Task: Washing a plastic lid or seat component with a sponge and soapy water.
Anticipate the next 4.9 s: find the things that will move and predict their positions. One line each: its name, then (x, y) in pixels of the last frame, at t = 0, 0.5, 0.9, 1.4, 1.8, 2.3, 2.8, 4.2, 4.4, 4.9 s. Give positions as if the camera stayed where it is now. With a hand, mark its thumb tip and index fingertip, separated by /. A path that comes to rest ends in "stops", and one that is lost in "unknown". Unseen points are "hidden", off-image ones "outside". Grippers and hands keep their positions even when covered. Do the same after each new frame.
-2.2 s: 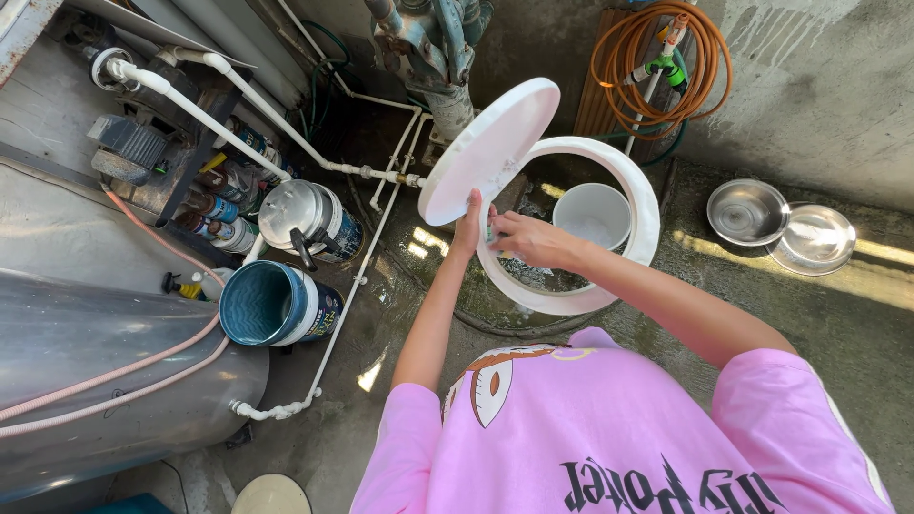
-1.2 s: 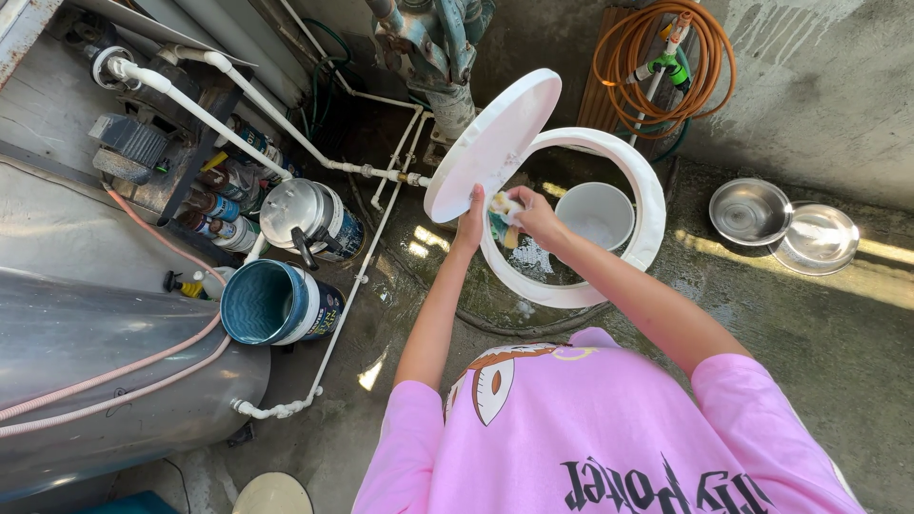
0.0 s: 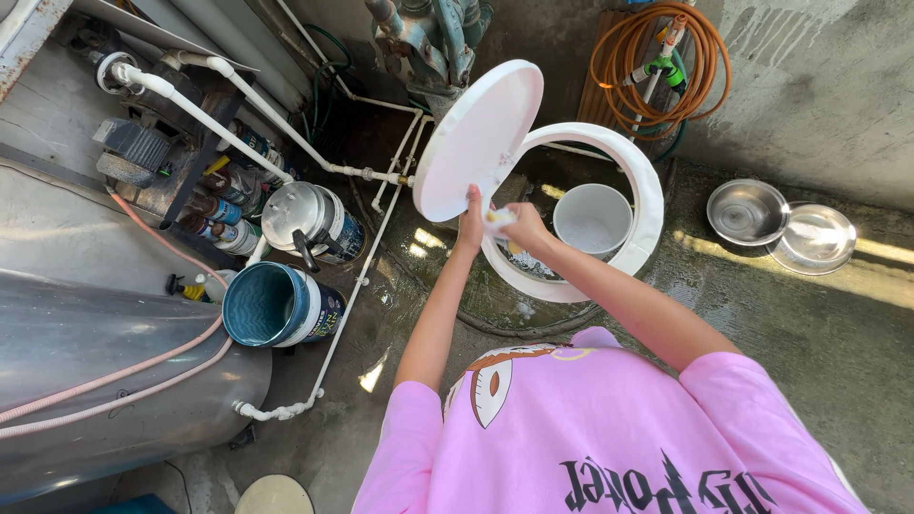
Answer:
soapy yellow-green sponge: (500, 220) (503, 193) (503, 199) (510, 245) (498, 200) (497, 236) (500, 200) (505, 243) (507, 249) (504, 198)
left hand: (471, 187)/(477, 183) (474, 186)/(483, 180) (477, 186)/(482, 177) (474, 187)/(488, 186) (468, 187)/(481, 179) (465, 188)/(486, 198) (472, 187)/(480, 175) (472, 187)/(493, 194) (485, 192)/(496, 185) (476, 188)/(482, 176)
right hand: (498, 230)/(497, 217) (501, 199)/(502, 189) (497, 210)/(495, 203) (521, 259)/(508, 247) (495, 211)/(493, 203) (502, 250)/(497, 236) (494, 209)/(496, 197) (505, 258)/(507, 251) (509, 264)/(512, 250) (495, 205)/(500, 197)

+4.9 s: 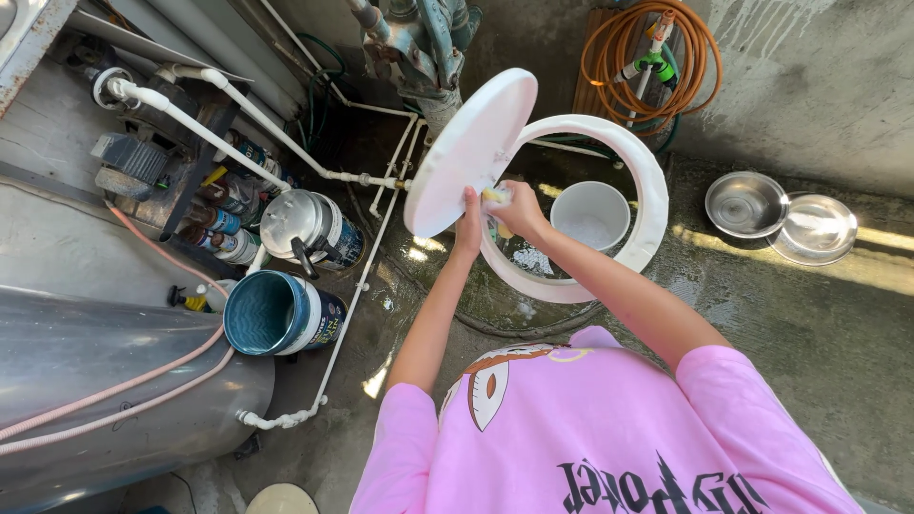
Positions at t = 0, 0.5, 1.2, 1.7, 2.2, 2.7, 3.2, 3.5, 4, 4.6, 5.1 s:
white plastic ring with hinged lid: (511, 148) (501, 148) (494, 140) (486, 139) (482, 138) (494, 142) (484, 140) (481, 142) (481, 143) (494, 147) (491, 158)
soapy yellow-green sponge: (496, 198) (489, 235) (485, 222) (491, 233) (486, 212) (481, 202) (484, 232) (519, 244) hidden hidden hidden
left hand: (468, 190)/(473, 179) (453, 189)/(477, 196) (455, 185)/(472, 190) (447, 182)/(460, 177) (439, 181)/(461, 186) (454, 186)/(461, 180) (442, 184)/(458, 187) (447, 175)/(446, 155) (444, 175)/(442, 155) (459, 185)/(456, 171) (461, 196)/(455, 193)
right hand: (487, 206)/(492, 198) (487, 251)/(493, 241) (480, 236)/(488, 228) (494, 248)/(491, 229) (480, 220)/(477, 213) (480, 212)/(481, 197) (484, 242)/(484, 228) (533, 247)/(520, 237) (549, 239)/(548, 229) (576, 174)/(574, 169) (573, 164)/(571, 159)

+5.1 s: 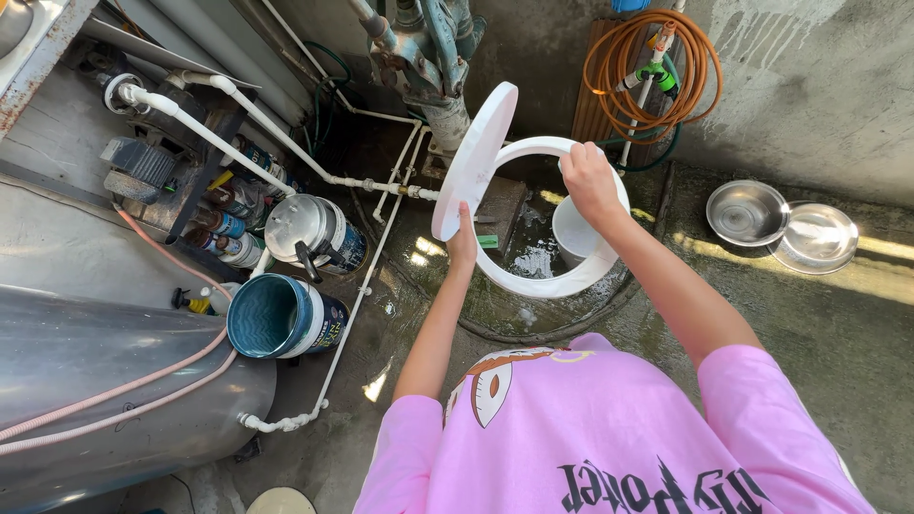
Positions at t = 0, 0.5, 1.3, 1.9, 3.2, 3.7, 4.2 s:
white plastic ring with hinged lid: (493, 166) (480, 160) (475, 163) (500, 205) (520, 196) (544, 184) (550, 190)
soapy yellow-green sponge: hidden hidden (560, 236) (563, 181) (550, 185) (542, 238) (558, 232)
left hand: (462, 202)/(457, 200) (450, 195)/(446, 194) (447, 189)/(449, 196) (477, 210)/(475, 213) (478, 207)/(476, 209) (499, 208)/(487, 200) (510, 210)/(496, 201)
right hand: (573, 171)/(571, 166) (569, 205)/(566, 199) (564, 255)/(553, 240) (571, 194)/(563, 183) (558, 200)/(552, 178) (550, 249)/(544, 239) (566, 247)/(553, 238)

